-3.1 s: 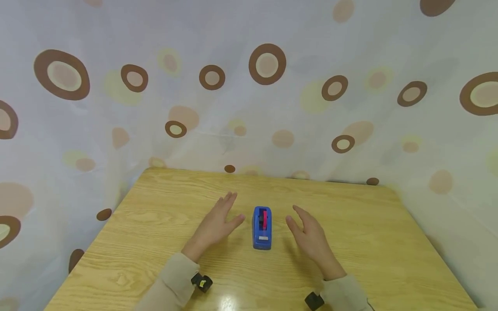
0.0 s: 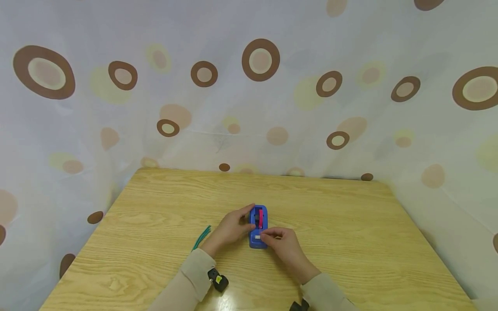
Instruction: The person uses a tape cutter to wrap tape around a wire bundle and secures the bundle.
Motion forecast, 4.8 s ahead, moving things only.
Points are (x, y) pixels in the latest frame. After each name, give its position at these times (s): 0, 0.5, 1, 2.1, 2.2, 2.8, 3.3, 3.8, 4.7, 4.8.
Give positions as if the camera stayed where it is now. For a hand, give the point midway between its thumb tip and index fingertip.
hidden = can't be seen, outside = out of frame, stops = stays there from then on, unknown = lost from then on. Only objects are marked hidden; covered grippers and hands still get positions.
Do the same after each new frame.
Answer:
clear tape strip: (261, 232) (260, 231) (261, 232) (261, 233) (261, 233) (261, 236) (262, 239) (262, 242) stops
right hand: (265, 231) (266, 231) (266, 230) (267, 234) (267, 234) (267, 239) (268, 244) (268, 249) (268, 254) (268, 253)

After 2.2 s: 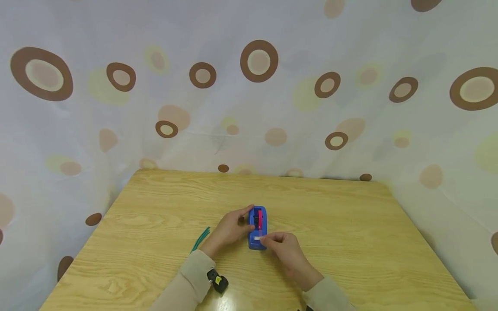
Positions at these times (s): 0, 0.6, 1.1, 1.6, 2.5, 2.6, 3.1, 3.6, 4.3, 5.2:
clear tape strip: (260, 234) (260, 237) (261, 240) (261, 243) stops
right hand: (266, 235) (266, 240) (267, 245) (267, 250) (267, 255) stops

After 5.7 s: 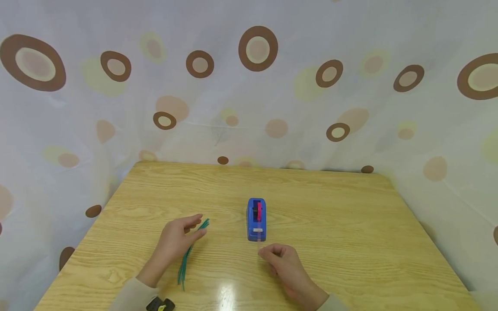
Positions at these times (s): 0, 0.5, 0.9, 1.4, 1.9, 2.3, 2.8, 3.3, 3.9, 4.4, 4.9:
green wire bundle: (189, 250) (189, 250) (189, 250) (189, 250) (192, 244) (194, 244) (192, 240) (191, 240) (192, 240) stops
left hand: (212, 220) (207, 223) (205, 227) (204, 231) (204, 235) stops

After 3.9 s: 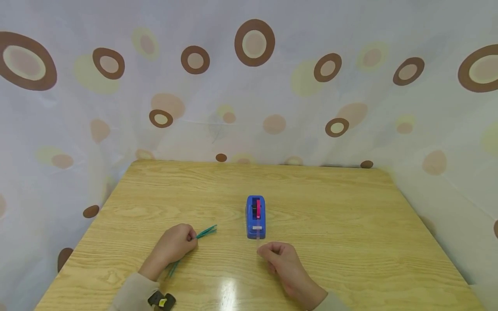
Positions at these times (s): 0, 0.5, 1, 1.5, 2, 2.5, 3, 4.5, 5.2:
green wire bundle: (187, 244) (185, 244) (184, 242) (183, 238) (185, 234) (195, 233) (205, 233) (229, 234) (240, 234)
left hand: (203, 238) (203, 238) (202, 235) (204, 233) (206, 231) (214, 231) (223, 231) (246, 234) (256, 234)

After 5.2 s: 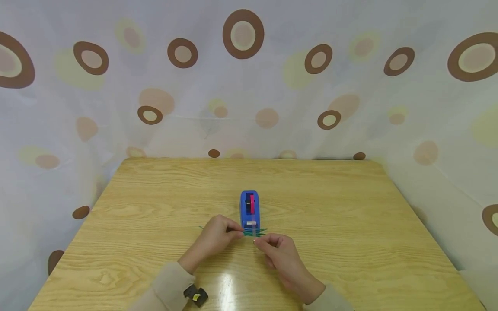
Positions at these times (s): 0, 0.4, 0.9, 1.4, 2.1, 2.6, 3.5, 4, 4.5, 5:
green wire bundle: (233, 230) (237, 230) (241, 231) (241, 231) (242, 231) stops
left hand: (250, 230) (254, 230) (257, 231) stops

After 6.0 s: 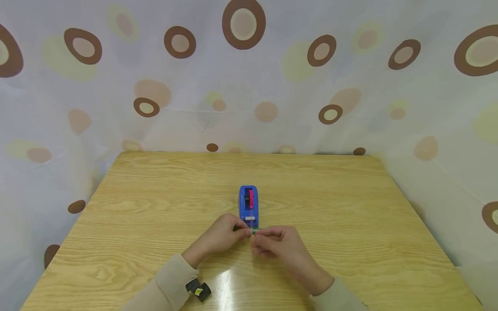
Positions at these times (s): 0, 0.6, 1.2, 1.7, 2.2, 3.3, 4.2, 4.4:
right hand: (260, 234) (266, 217) (262, 216) (259, 224) (259, 229) stops

